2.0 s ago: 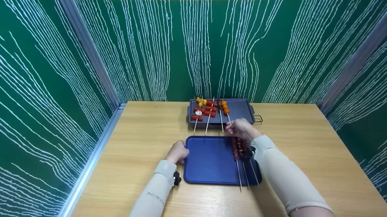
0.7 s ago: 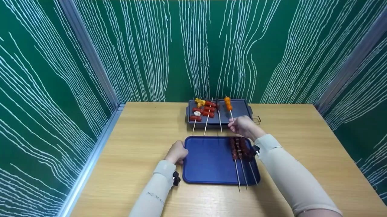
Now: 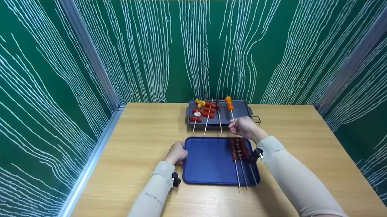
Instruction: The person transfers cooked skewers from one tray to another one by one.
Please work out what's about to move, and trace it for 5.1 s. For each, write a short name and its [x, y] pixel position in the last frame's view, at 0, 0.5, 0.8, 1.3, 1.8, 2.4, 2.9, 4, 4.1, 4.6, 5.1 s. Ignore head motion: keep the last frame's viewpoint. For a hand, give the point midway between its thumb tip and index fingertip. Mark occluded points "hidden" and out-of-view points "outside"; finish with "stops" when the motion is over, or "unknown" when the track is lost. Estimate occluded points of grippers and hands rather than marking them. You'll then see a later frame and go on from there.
orange ball skewer: [230, 108] [232, 107] [233, 109] [235, 112] [236, 114] [237, 118] [236, 122] [233, 133] [233, 134] [233, 142] [231, 149]
right hand: [239, 123] [240, 124] [241, 125] [243, 130] [244, 133] [244, 137] [245, 142] [244, 155] [244, 157] [243, 163] [242, 170]

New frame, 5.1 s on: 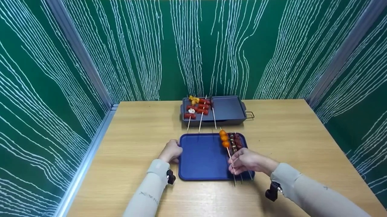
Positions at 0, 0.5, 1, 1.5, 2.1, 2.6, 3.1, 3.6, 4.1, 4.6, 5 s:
right hand: [238, 164] [235, 167] [234, 166] [233, 166] [234, 167] [235, 165] [234, 151] [235, 139] [234, 132] [229, 128] [228, 126]

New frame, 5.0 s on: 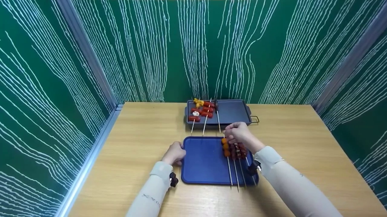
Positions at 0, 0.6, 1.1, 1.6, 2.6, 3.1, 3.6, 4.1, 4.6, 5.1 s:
dark brown meat skewer: [217, 111] [217, 111] [217, 111] [217, 111] [217, 110] [218, 110] [218, 109] [222, 107] stops
right hand: [233, 131] [231, 130] [228, 127] [227, 126] [224, 124] [226, 124] [227, 123] [230, 122] [231, 123] [233, 124]

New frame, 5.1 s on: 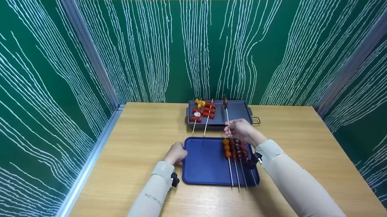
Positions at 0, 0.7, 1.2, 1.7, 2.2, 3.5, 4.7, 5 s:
dark brown meat skewer: [226, 108] [227, 111] [228, 116] [228, 120] [226, 126] [224, 144] [220, 152] [219, 153]
right hand: [234, 125] [236, 129] [237, 135] [238, 141] [237, 147] [235, 166] [229, 172] [228, 174]

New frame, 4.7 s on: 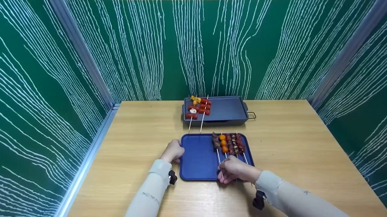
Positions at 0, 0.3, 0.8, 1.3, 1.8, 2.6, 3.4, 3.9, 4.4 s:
right hand: [227, 168] [225, 169] [227, 169] [228, 167] [233, 157] [260, 148] [257, 152] stops

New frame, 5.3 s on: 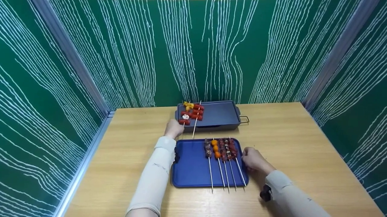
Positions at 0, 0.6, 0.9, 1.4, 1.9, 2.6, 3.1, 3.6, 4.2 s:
mixed skewer with sausages, mushroom and yellow pieces: [186, 117] [186, 117] [186, 115] [186, 118] [185, 116] [182, 118] [180, 124] [180, 135] [180, 146]
left hand: [189, 126] [190, 126] [192, 125] [196, 128] [195, 127] [193, 132] [191, 139] [191, 150] [192, 162]

